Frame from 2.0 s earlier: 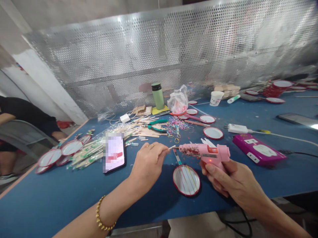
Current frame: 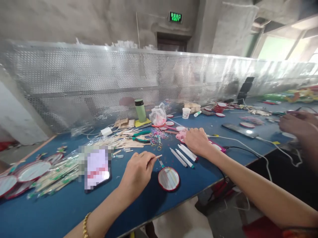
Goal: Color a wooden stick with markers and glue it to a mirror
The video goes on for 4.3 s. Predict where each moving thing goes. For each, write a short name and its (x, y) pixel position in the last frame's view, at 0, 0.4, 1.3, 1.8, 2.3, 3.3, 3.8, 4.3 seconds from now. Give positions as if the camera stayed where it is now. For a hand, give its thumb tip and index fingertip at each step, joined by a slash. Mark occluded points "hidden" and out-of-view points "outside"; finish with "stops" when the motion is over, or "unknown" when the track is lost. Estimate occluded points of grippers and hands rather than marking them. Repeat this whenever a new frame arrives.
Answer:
small wooden stick: (158, 157) (158, 155) (152, 150) (152, 152) stops
left hand: (154, 156)/(157, 162) (152, 156)/(155, 161) (148, 153)/(149, 156) (151, 153)/(152, 157) stops
right hand: (186, 135)/(189, 139) (179, 146)/(182, 148) (172, 184)/(171, 166) (169, 187)/(168, 168) stops

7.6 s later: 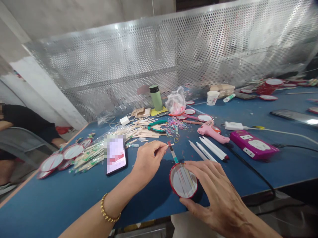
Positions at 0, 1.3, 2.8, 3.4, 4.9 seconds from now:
left hand: (163, 147)/(167, 151) (164, 147)/(167, 150) (165, 146)/(168, 150) (164, 146)/(166, 144) (165, 151)/(169, 149)

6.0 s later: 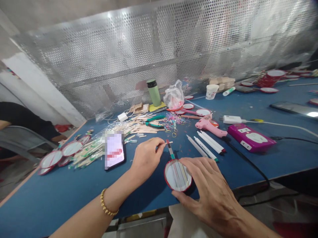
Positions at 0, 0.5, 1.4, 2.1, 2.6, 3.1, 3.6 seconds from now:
red-rimmed round mirror with colored stick handle: (178, 175) (179, 174) (183, 170) (178, 167) (177, 169) (175, 173) (175, 175)
left hand: (162, 144)/(164, 147) (163, 144)/(165, 147) (175, 165)/(170, 175) (172, 159)/(166, 173) (171, 160)/(164, 172) (168, 163)/(163, 176) (165, 165)/(164, 174)
right hand: (176, 183)/(179, 166) (176, 183)/(179, 165) (178, 180)/(182, 159) (183, 176)/(187, 155) (184, 176)/(187, 159) (180, 179)/(185, 159) (179, 182)/(184, 159)

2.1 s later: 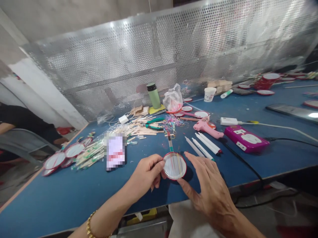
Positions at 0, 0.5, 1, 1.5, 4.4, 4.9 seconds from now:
red-rimmed round mirror with colored stick handle: (174, 166) (173, 166) (173, 169) (174, 170) hidden (68, 152)
left hand: (170, 160)/(164, 173) (168, 160)/(162, 172) (165, 164)/(161, 175) (163, 165)/(162, 174) unknown
right hand: (180, 176)/(184, 155) (180, 176)/(184, 160) (177, 179)/(182, 159) (176, 181)/(181, 159) (177, 183)/(180, 163) (177, 182)/(180, 163)

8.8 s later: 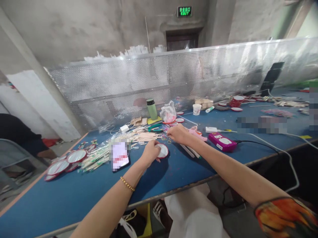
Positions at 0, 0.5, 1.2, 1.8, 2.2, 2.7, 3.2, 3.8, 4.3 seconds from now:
plain red-rimmed round mirror: (161, 151) (163, 153) (166, 157) (163, 153) (162, 154) (161, 154) (165, 165) (160, 159) (151, 145)
yellow rubber band: hidden hidden hidden (165, 140) (165, 141) (165, 141) (174, 139) (166, 148) (151, 152)
left hand: (159, 149)/(162, 146) (161, 150)/(163, 145) (166, 151)/(167, 144) (163, 147)/(165, 142) (164, 141)/(167, 143) (163, 141)/(164, 143) (177, 146)/(171, 153) (164, 141)/(161, 154) (148, 131)/(150, 144)
right hand: (169, 135)/(170, 137) (167, 138)/(168, 141) (162, 145)/(165, 147) (162, 141)/(166, 144) (163, 143)/(166, 145) (166, 142)/(168, 144) (175, 126)/(176, 128) (167, 146)/(167, 151) (157, 162)/(147, 163)

